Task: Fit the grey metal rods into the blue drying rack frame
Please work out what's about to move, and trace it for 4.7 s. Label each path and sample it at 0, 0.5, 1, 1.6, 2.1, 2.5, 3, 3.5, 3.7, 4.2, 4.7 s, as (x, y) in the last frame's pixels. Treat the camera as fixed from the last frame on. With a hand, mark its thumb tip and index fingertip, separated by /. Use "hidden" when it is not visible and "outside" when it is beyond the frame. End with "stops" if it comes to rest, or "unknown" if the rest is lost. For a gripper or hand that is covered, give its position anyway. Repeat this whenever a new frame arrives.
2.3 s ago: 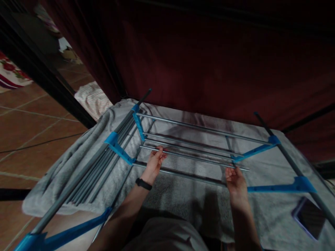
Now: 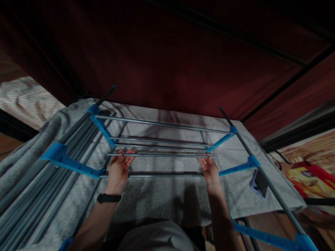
grey metal rod: (163, 155) (165, 152) (171, 156) (179, 157) (179, 159) (175, 158) (169, 159) (164, 157) (163, 159) stops
left hand: (124, 154)/(123, 153) (123, 153)/(122, 154) (138, 153)/(134, 154) (137, 154)/(134, 150) (149, 164)/(156, 160) (149, 165)/(158, 159) (150, 165)/(159, 160) (149, 164)/(158, 159) (155, 163)/(158, 160) (155, 162)/(155, 161) (154, 162)/(154, 160)
right hand: (208, 157)/(210, 159) (208, 150)/(210, 152) (202, 155)/(202, 155) (198, 157)/(198, 156) (195, 157)/(195, 156) (199, 157)/(200, 156) (196, 157)/(197, 157) (205, 156)/(206, 156) (207, 157)/(208, 157) (208, 158)/(213, 156) (208, 157)/(212, 158)

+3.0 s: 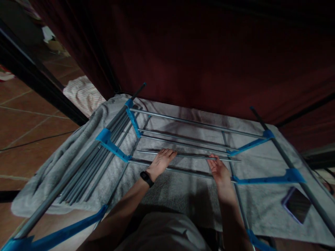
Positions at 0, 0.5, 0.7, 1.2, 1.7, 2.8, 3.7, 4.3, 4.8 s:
grey metal rod: (187, 155) (182, 153) (181, 155) (180, 153) (180, 154) (180, 153) (182, 152) (177, 145) (151, 133)
left hand: (169, 158)/(178, 155) (168, 157)/(177, 154) (174, 157)/(177, 154) (174, 156)/(174, 155) (173, 156)/(173, 154) (171, 155)/(173, 154) (152, 145)/(138, 134) (171, 142)/(163, 132) (186, 148)/(181, 138)
right hand: (216, 158)/(217, 158) (227, 159)/(228, 159) (228, 160)/(230, 161) (230, 161)/(236, 160) (229, 160)/(235, 162) (224, 157)/(225, 159) (229, 162)/(231, 163) (222, 160)/(226, 161) (202, 156)/(204, 155)

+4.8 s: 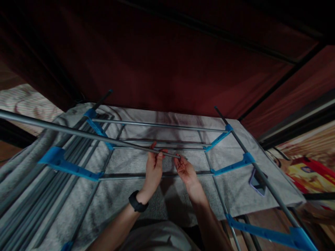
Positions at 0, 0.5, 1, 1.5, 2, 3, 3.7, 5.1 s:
grey metal rod: (123, 144) (124, 143) (127, 140) (130, 143) (133, 145) (147, 148) (158, 155) (162, 151)
left hand: (161, 153)/(157, 143) (157, 152)/(155, 144) (157, 149)/(152, 141) (157, 150)/(151, 142) (159, 151)/(153, 145) (159, 149)/(155, 148) (146, 151)/(144, 155) (114, 157)/(109, 157)
right hand: (181, 158)/(182, 156) (183, 159)/(185, 159) (184, 160)/(186, 160) (189, 158)/(190, 159) (192, 157)/(194, 156) (204, 157)/(205, 156) (205, 157)/(207, 156) (207, 145)/(209, 144)

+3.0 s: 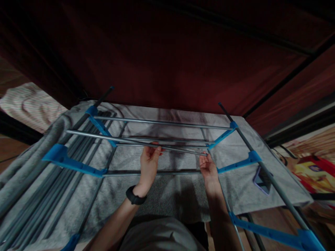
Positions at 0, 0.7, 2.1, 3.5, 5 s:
grey metal rod: (149, 145) (161, 152) (164, 148) (168, 144) (160, 139)
left hand: (161, 147)/(158, 145) (148, 149)/(146, 153) (118, 154)/(112, 153) (119, 152)/(113, 152) (104, 135)/(104, 142)
right hand: (207, 154)/(209, 154) (208, 155)/(210, 154) (210, 143)/(212, 142) (212, 136)/(213, 138) (219, 143)/(224, 137)

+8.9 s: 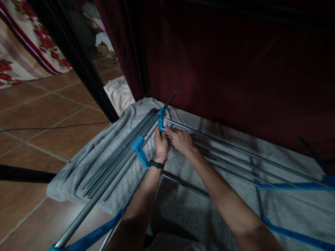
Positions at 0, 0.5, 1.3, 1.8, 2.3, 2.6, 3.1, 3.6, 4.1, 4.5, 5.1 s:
left hand: (165, 132)/(164, 127) (166, 134)/(165, 127) (165, 122)/(167, 120) (165, 122)/(167, 121) (166, 122)/(167, 121) (166, 122)/(168, 123) (187, 140)/(191, 128) (214, 140)/(216, 138) stops
right hand: (169, 134)/(166, 129) (168, 135)/(165, 129) (188, 130)/(189, 130) (188, 130)/(188, 131) (187, 130)/(187, 131) (187, 130)/(188, 130) (213, 138)/(211, 136) (317, 167)/(306, 153) outside/(334, 180) outside outside/(334, 180)

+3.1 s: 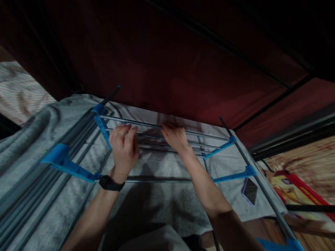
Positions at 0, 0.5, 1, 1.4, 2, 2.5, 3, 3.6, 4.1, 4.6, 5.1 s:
left hand: (134, 138)/(135, 124) (162, 131)/(165, 129) (163, 132)/(166, 129) (163, 131)/(165, 129) (162, 131)/(165, 129) stops
right hand: (162, 130)/(161, 128) (223, 134)/(219, 127) (237, 146)/(234, 140) (238, 145)/(235, 140) (237, 145)/(234, 140) (237, 144)/(235, 139) (237, 144)/(234, 141) (209, 143)/(208, 134) (233, 142)/(235, 133) (232, 143)/(229, 140) (230, 144)/(230, 141)

